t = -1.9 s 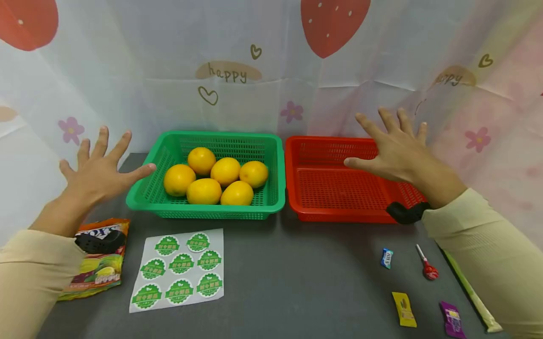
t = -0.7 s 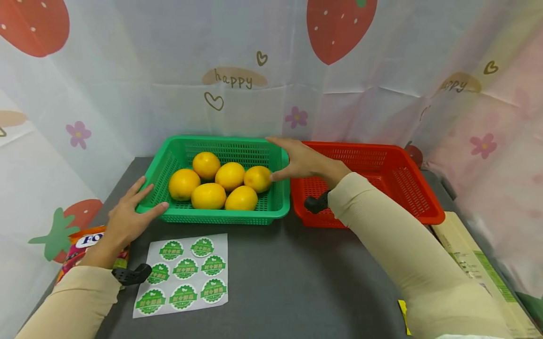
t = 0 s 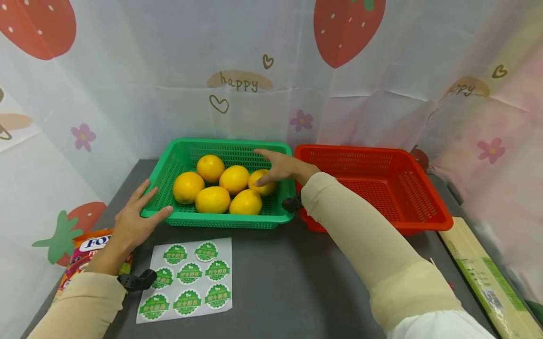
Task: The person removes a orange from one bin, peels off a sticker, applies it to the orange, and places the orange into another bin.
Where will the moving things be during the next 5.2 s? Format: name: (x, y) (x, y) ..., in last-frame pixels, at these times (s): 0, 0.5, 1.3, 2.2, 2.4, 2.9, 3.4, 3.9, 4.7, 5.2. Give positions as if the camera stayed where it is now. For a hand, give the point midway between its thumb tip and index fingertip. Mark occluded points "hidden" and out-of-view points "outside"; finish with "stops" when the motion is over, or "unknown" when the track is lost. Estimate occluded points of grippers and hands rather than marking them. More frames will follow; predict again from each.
yellow orange: (262, 183) (261, 182) (263, 175) (318, 232) (321, 247) (315, 260) stops
round green and white sticker: (206, 251) (206, 251) (206, 251) (206, 251) (206, 251) (206, 251) (206, 251) (207, 251) (231, 248) (282, 254)
right hand: (252, 167) (254, 176) (261, 174) (311, 224) (313, 239) (308, 249) (307, 252) stops

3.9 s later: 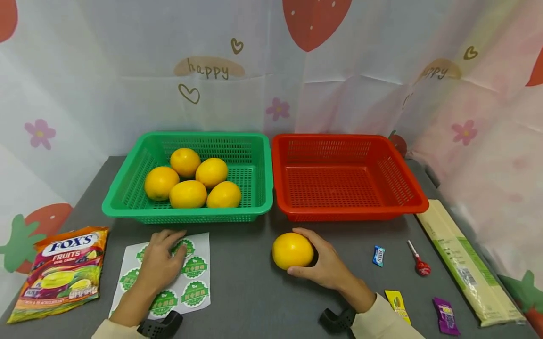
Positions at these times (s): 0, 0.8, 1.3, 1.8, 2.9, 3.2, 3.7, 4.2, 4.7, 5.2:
yellow orange: (293, 251) (291, 253) (290, 253) (289, 254) (287, 253) (287, 253) (289, 251) (288, 251) (310, 244) (340, 180)
round green and white sticker: (184, 249) (207, 244) (259, 247) (288, 249) (287, 250) (286, 247) (287, 245) (286, 244) (306, 238) (339, 172)
left hand: (188, 233) (207, 231) (256, 231) (284, 235) (289, 241) (287, 238) (285, 237) (287, 241) (307, 237) (335, 178)
right hand: (286, 244) (285, 246) (284, 246) (281, 248) (286, 239) (287, 237) (317, 225) (401, 190) (392, 199) (394, 197)

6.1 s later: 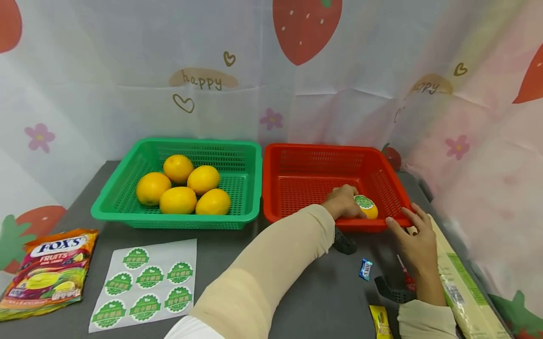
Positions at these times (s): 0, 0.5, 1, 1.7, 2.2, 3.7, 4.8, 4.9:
round green and white sticker: (364, 202) (376, 206) (366, 206) stops
left hand: (352, 205) (357, 201) (340, 175) (247, 179) (166, 180) (121, 197) stops
right hand: (384, 208) (384, 208) (383, 208) (383, 208) (384, 208) (355, 175) (233, 166) (228, 168)

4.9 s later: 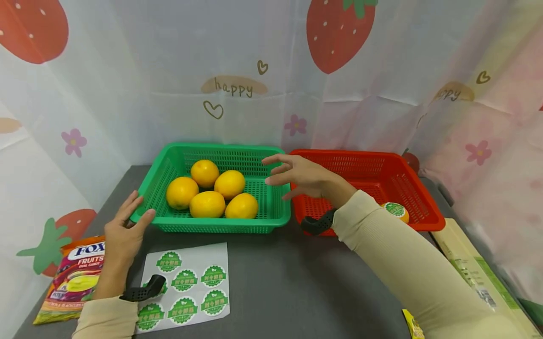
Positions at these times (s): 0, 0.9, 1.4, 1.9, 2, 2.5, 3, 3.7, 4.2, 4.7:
yellow orange: (242, 207) (242, 207) (242, 207) (239, 211) (242, 210) (261, 190) (298, 250) (302, 269) stops
left hand: (153, 200) (152, 202) (151, 202) (151, 202) (151, 203) (153, 202) (152, 202) (134, 212) (169, 239) (175, 245)
right hand: (261, 172) (239, 196) (235, 202) (237, 208) (238, 207) (257, 187) (293, 240) (297, 258) stops

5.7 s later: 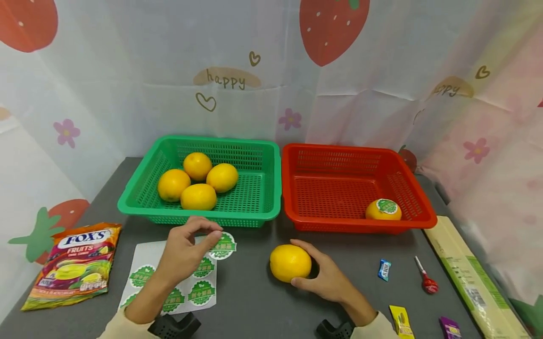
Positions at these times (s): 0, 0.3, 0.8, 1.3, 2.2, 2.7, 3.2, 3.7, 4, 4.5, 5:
yellow orange: (290, 264) (289, 264) (289, 264) (289, 263) (290, 262) (291, 262) (290, 262) (291, 262) (300, 235) (343, 199) (349, 215)
round green and white sticker: (221, 246) (258, 254) (291, 262) (289, 258) (290, 256) (291, 255) (291, 255) (291, 255) (298, 230) (344, 192) (350, 209)
left hand: (220, 228) (259, 235) (289, 243) (290, 243) (286, 239) (285, 240) (292, 252) (292, 253) (300, 225) (338, 193) (342, 206)
right hand: (286, 252) (285, 253) (284, 254) (285, 252) (290, 244) (305, 237) (397, 201) (402, 209) stops

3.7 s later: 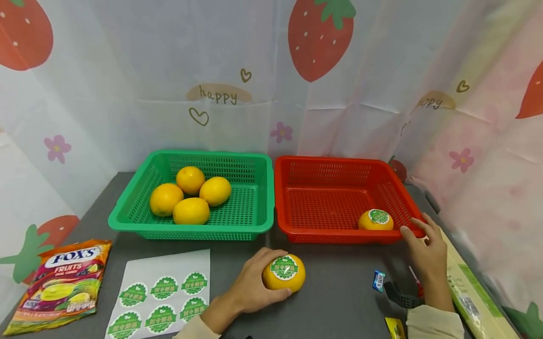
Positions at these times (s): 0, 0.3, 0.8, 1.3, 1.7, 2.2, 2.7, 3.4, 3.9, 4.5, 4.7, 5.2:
yellow orange: (284, 274) (293, 246) (335, 209) (342, 225) stops
round green and white sticker: (284, 267) (291, 241) (336, 202) (343, 219) stops
left hand: (286, 265) (293, 236) (330, 203) (335, 216) (328, 205) (258, 174) (130, 197) (136, 208) stops
right hand: (394, 218) (395, 217) (395, 218) (395, 217) (394, 217) (395, 217) (396, 217) (396, 218) (412, 205) (373, 170) (350, 158) (286, 144)

